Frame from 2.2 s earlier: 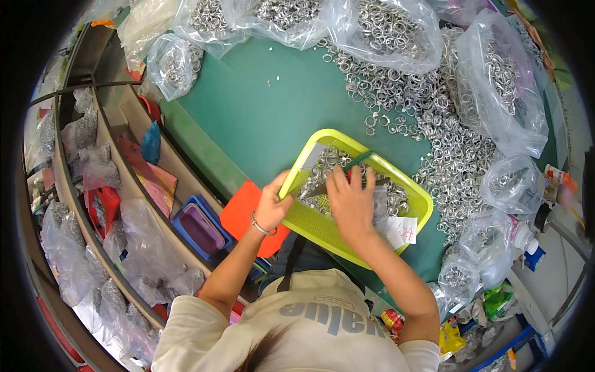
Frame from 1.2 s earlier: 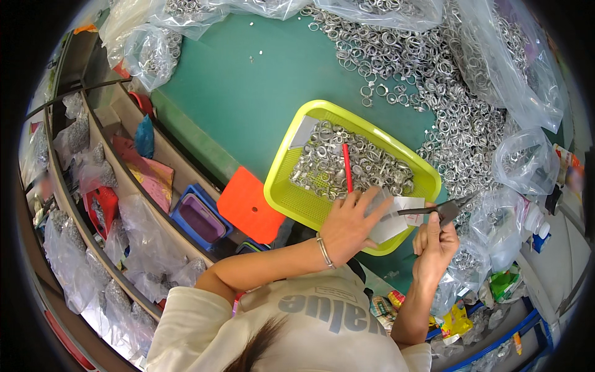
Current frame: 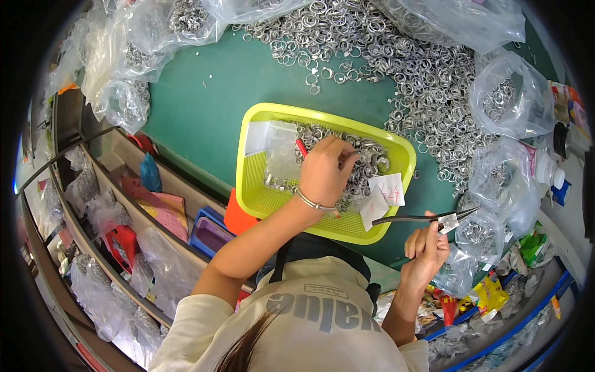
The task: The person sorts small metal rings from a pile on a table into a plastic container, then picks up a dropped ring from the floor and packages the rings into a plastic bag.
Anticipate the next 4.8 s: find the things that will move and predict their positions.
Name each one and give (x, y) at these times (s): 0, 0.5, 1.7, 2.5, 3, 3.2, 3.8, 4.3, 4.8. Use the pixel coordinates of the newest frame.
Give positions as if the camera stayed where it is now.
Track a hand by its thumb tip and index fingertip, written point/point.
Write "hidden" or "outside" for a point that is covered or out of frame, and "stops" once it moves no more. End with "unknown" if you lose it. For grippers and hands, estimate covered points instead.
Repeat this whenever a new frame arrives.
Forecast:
long-nose pliers: (444, 221) (443, 218) (405, 197) stops
white printed paper slip: (373, 210) (373, 210) (375, 210) (359, 212) stops
left hand: (353, 159)/(350, 152) (340, 166)/(342, 160) (330, 186)/(349, 169) (293, 186)/(305, 172) (352, 182)/(354, 170) (352, 180)/(353, 171) (348, 183)/(349, 167) (343, 180)/(345, 155) (337, 172)/(338, 153)
right hand: (436, 222)/(425, 214) (434, 219)/(422, 211) (382, 204)/(386, 199) stops

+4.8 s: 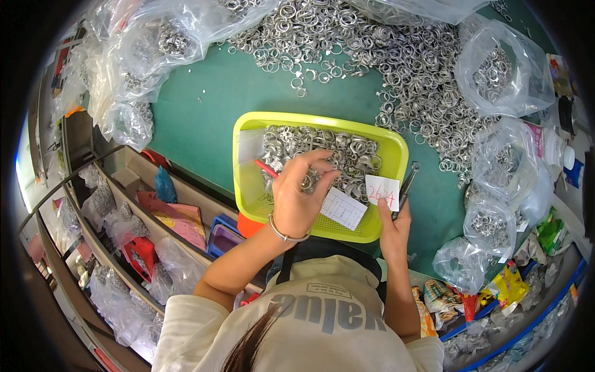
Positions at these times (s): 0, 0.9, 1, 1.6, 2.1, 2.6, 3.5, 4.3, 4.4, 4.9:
long-nose pliers: (406, 190) (407, 187) (407, 188) (406, 202) (408, 227) (399, 243) (399, 247) (409, 252) (415, 253) (418, 250)
paper slip with red number: (382, 193) (383, 193) (384, 192) (381, 195) (381, 212) (373, 222) (373, 226) (382, 233) (390, 233) (397, 231)
left hand: (329, 172)/(326, 153) (357, 177)/(369, 163) (347, 179)/(361, 166) (343, 198)/(356, 183) (306, 199)/(311, 191) (336, 209)/(350, 194) (324, 189)/(335, 178) (345, 208)/(358, 195) (343, 201)/(353, 190) (324, 175)/(329, 153)
right hand: (381, 199)/(386, 191) (383, 199)/(388, 189) (383, 199)/(388, 190) (382, 203)/(389, 197) (380, 219)/(394, 216) (380, 236)/(387, 237) (379, 241)/(386, 243) (387, 244)/(393, 249) (393, 243)/(398, 251) (400, 238)/(403, 245)

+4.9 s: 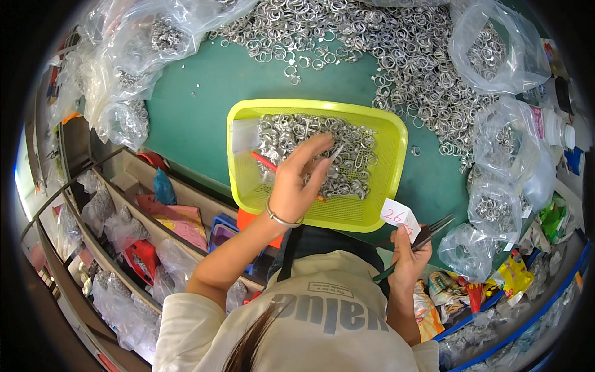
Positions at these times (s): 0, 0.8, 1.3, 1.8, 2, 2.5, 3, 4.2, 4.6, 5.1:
long-nose pliers: (423, 237) (423, 221) (422, 216) stops
red pencil: (267, 164) (267, 164) (267, 164) (267, 164) (267, 164) (267, 164) (267, 164) (267, 164) (295, 193) (308, 184)
paper slip with red number: (400, 219) (362, 207) (346, 204) (335, 202) (334, 201) (336, 202) (342, 201) (336, 204) (337, 206) (342, 208)
left hand: (322, 163)/(326, 139) (341, 184)/(336, 153) (363, 203)/(370, 178) (364, 200)/(365, 171) (365, 211)/(377, 184) (336, 178)/(333, 155) (363, 206)/(369, 179) (329, 208)/(326, 196) (292, 182)/(297, 173) (300, 191)/(309, 178)
right hand: (403, 225)/(407, 233) (402, 212)/(404, 215) (399, 212)/(402, 208) stops

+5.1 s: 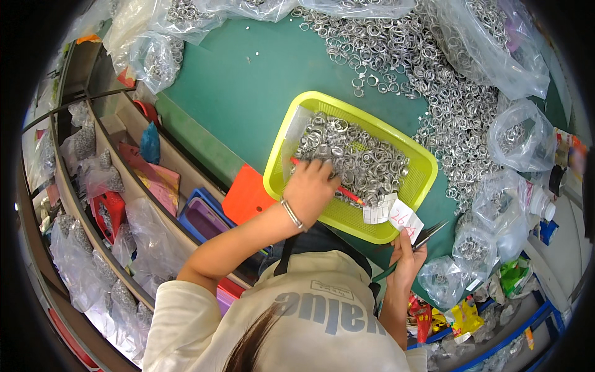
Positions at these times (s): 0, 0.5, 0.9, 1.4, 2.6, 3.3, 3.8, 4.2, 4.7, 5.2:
long-nose pliers: (421, 238) (419, 236) (419, 236) (419, 235) (398, 206) (373, 193) (362, 185) (360, 178) stops
red pencil: (338, 188) (298, 180) stops
paper slip with red number: (405, 219) (402, 219) (403, 218) (402, 217) (390, 184) stops
small clear zip bag: (309, 171) (309, 171) (309, 171) (309, 171) (333, 186) (349, 191) (342, 189) stops
left hand: (324, 192)/(335, 182) (357, 176)/(358, 149) (360, 187)/(359, 157) (374, 218)/(386, 195) (337, 206)/(334, 186) (350, 223)/(354, 203) (327, 201)/(327, 178) (319, 176)/(317, 160) (337, 196)/(339, 176) (333, 189)/(336, 171)
right hand: (404, 231)/(407, 228) (405, 227)/(406, 228) (404, 229)/(407, 227) (404, 228)/(407, 228) (388, 209)/(390, 203) (378, 207)/(386, 186) (362, 200)/(374, 177) (364, 205)/(373, 184) (347, 203)/(353, 187) (351, 194)/(349, 191)

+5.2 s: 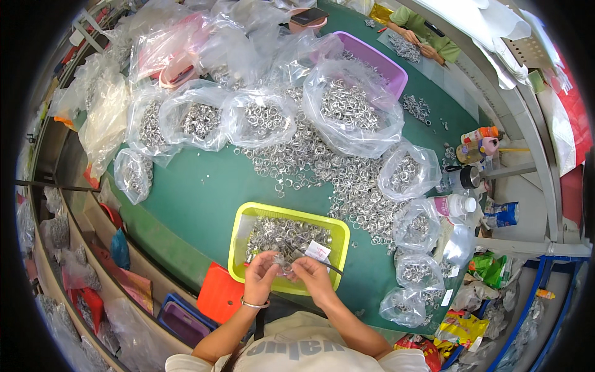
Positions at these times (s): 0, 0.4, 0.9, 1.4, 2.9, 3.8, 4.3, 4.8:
yellow-green plastic basket of rings: (288, 248) (288, 248) (288, 248) (288, 248) (289, 247) (335, 235) (452, 138) (449, 141)
left hand: (277, 267)/(276, 253) (274, 264)/(274, 253) (256, 263)/(255, 248) (261, 268)/(261, 251) (243, 258)/(232, 242) (275, 253)/(266, 226) (331, 220)/(337, 197) (260, 240)/(263, 230)
right hand: (292, 267)/(290, 266) (290, 269)/(289, 258) (290, 274)/(288, 266) (293, 273)/(293, 258) (331, 275)/(336, 268) (384, 273)/(383, 270) (478, 188)/(472, 188) (458, 156)/(454, 155)

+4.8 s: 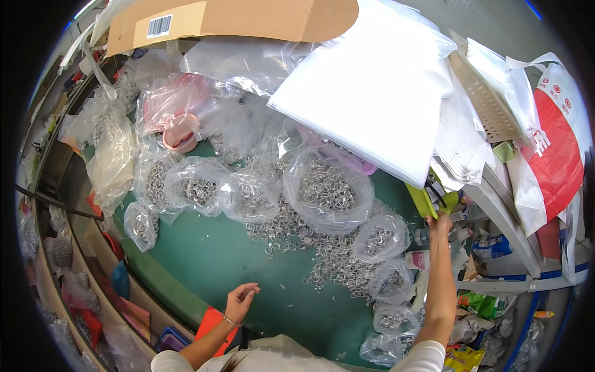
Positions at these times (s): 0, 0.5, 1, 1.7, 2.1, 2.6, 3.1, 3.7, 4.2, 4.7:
yellow-green plastic basket of rings: (430, 197) (425, 208) (412, 188) (416, 185) (412, 184) stops
large clear bag with some rings: (234, 133) (234, 133) (234, 133) (234, 133) (234, 133) (234, 133) (233, 124) (202, 98) (215, 237) (272, 291)
left hand: (253, 292)/(256, 284) (254, 294)/(257, 287) (259, 296)/(262, 289) (255, 299)/(259, 293) (252, 302)/(255, 295) (235, 279)/(238, 273) (217, 257)/(221, 251) (214, 244)/(221, 238) (187, 225)/(211, 218) (224, 289)/(226, 268)
right hand: (438, 211)/(435, 210) (425, 215)/(423, 216) (422, 219)/(420, 219) (421, 218)/(423, 218) (423, 205)/(421, 207) (250, 169)/(257, 137) (239, 109)/(239, 106) (220, 62)/(219, 63) (183, 185)/(201, 188) (323, 279)/(323, 269)

